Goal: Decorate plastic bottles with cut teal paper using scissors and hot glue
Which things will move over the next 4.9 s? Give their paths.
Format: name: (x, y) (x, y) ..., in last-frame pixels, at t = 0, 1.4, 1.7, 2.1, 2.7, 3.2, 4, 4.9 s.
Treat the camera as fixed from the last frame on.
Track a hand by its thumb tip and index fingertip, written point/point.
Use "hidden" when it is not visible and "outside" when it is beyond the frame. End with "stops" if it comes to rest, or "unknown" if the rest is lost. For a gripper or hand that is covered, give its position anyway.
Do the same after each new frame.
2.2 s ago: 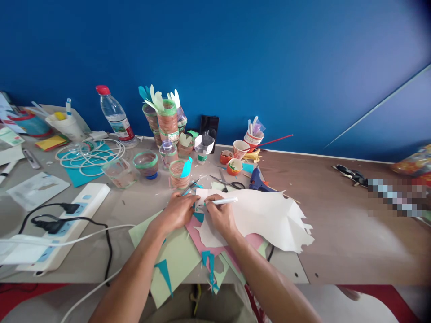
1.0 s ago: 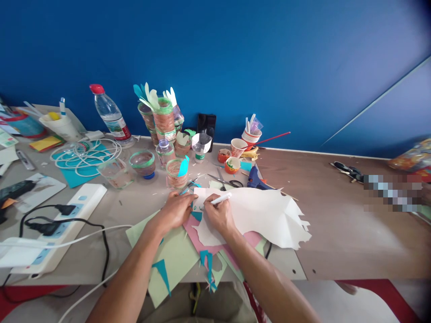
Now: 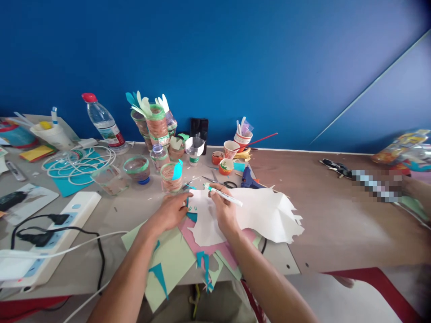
white marker with teal band: (225, 196) (227, 194) (219, 195) (217, 195) (237, 179) (234, 175) (233, 177) (239, 179)
large white paper sheet: (248, 214) (248, 214) (248, 214) (248, 214) (248, 214) (248, 214) (248, 214) (240, 217)
black-handled scissors: (222, 183) (222, 183) (222, 183) (222, 183) (222, 183) (222, 183) (222, 183) (213, 184)
left hand: (186, 206)/(194, 196) (194, 200)/(196, 196) (196, 200)/(198, 198) (196, 199)/(196, 198) (183, 189)/(184, 187) (185, 196)/(191, 192) (193, 203)/(194, 199) (196, 204)/(198, 201)
right hand: (213, 192)/(210, 188) (215, 196)/(212, 196) (209, 197)/(207, 197) (208, 195)/(203, 197) (240, 172)/(231, 182) (229, 181)/(224, 178) (220, 194)/(224, 185) (222, 188)/(218, 183)

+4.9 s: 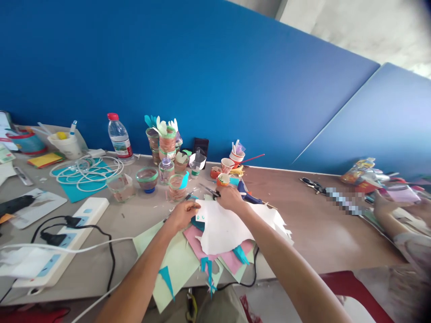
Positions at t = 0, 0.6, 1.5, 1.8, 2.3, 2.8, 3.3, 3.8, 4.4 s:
large white paper sheet: (236, 227) (239, 223) (252, 229) (256, 227) (253, 227) (249, 218) (242, 212) (242, 214) (243, 216)
black-handled scissors: (215, 193) (235, 178) (223, 187) (233, 182) (231, 182) (245, 183) (229, 194) (223, 228) (211, 229)
left hand: (200, 210)/(201, 209) (201, 205)/(202, 203) (205, 209)/(205, 203) (207, 208)/(205, 205) (210, 210)/(206, 213) (204, 202)/(198, 208) (201, 201)/(198, 205) (202, 202)/(200, 207) (203, 204)/(199, 207)
right hand: (221, 198)/(217, 194) (232, 181)/(231, 177) (217, 198)/(213, 187) (226, 192)/(223, 182) (225, 192)/(222, 181) (227, 190)/(228, 180) (219, 204)/(209, 204) (216, 237)/(207, 239) (200, 235)/(198, 241)

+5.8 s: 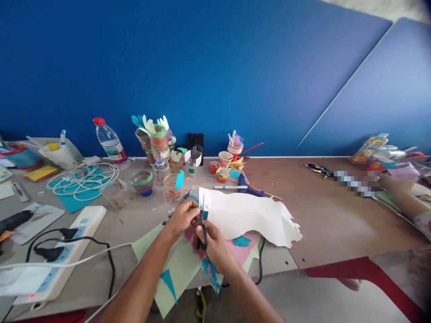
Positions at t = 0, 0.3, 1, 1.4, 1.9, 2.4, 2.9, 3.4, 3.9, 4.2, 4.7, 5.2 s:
large white paper sheet: (248, 214) (248, 214) (248, 214) (247, 214) (246, 213) (247, 214) (251, 215) (250, 211) (250, 209) (247, 205) stops
black-handled scissors: (202, 224) (201, 223) (201, 224) (202, 225) (202, 226) (205, 224) (206, 223) (207, 223) (209, 220) stops
right hand: (197, 222)/(193, 229) (198, 221)/(194, 231) (197, 224)/(193, 233) (196, 225)/(195, 237) (197, 226)/(194, 234) (203, 225)/(196, 231) (206, 226)/(199, 231) (205, 229)/(200, 232) (204, 224)/(204, 230) (203, 224)/(202, 230) (207, 228)/(204, 228) (205, 225)/(204, 230)

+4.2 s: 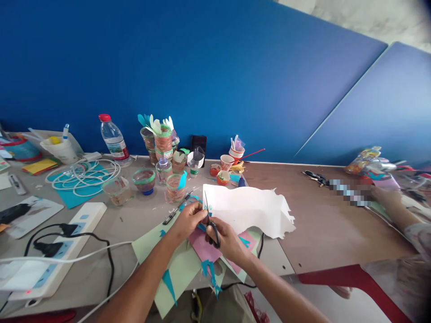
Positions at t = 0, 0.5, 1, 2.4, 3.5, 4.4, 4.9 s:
black-handled scissors: (209, 221) (212, 222) (210, 221) (216, 227) stops
left hand: (208, 211)/(202, 216) (208, 214)/(202, 217) (207, 213)/(202, 216) (208, 220)/(207, 222) (205, 216)/(203, 219) (204, 207)/(199, 212) (204, 211)/(197, 215)
right hand: (206, 225)/(203, 230) (210, 229)/(205, 229) (207, 226)/(206, 231) (213, 237)/(213, 237) (214, 232)/(215, 235) (214, 228)/(214, 230) (212, 232)/(213, 234)

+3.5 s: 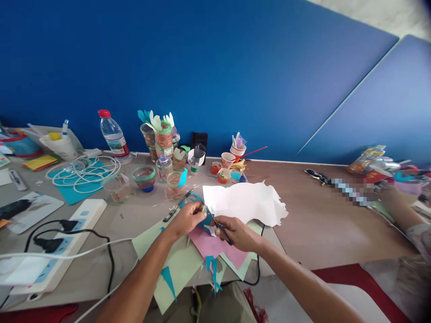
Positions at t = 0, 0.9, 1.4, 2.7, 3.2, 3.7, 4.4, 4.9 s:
black-handled scissors: (216, 223) (218, 221) (216, 223) (217, 222) (220, 218) (218, 199) stops
left hand: (206, 214)/(204, 216) (204, 205)/(199, 210) (205, 209)/(198, 213) (206, 208)/(198, 213) (206, 205)/(198, 211) (207, 205)/(199, 211) (208, 205)/(203, 213) (203, 199)/(198, 204)
right hand: (214, 230)/(215, 233) (214, 226)/(214, 228) (212, 230)/(213, 231) (213, 230)/(216, 233) (216, 221)/(215, 225) (210, 206)/(211, 196) (209, 209)/(211, 198) (211, 205)/(210, 199)

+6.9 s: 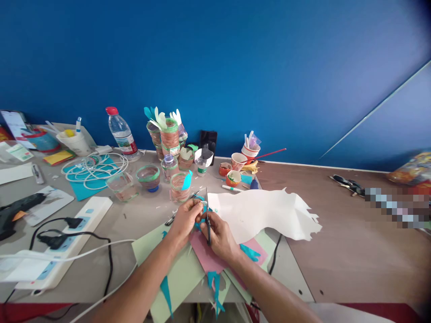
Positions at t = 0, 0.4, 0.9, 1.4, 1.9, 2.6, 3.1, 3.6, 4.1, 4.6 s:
black-handled scissors: (207, 218) (207, 218) (207, 219) (206, 220) (206, 220) (211, 221) (207, 229) stops
small white paper cutout with teal marking: (205, 207) (204, 209) (203, 204) (200, 198) (198, 197) (197, 201) (197, 201) (200, 204) stops
right hand: (202, 223)/(199, 223) (202, 224)/(200, 223) (202, 225)/(201, 227) (201, 226)/(202, 230) (202, 226)/(201, 229) (209, 230)/(209, 216) (210, 245)/(210, 237) (227, 168)/(223, 158) (217, 158)/(209, 149) unknown

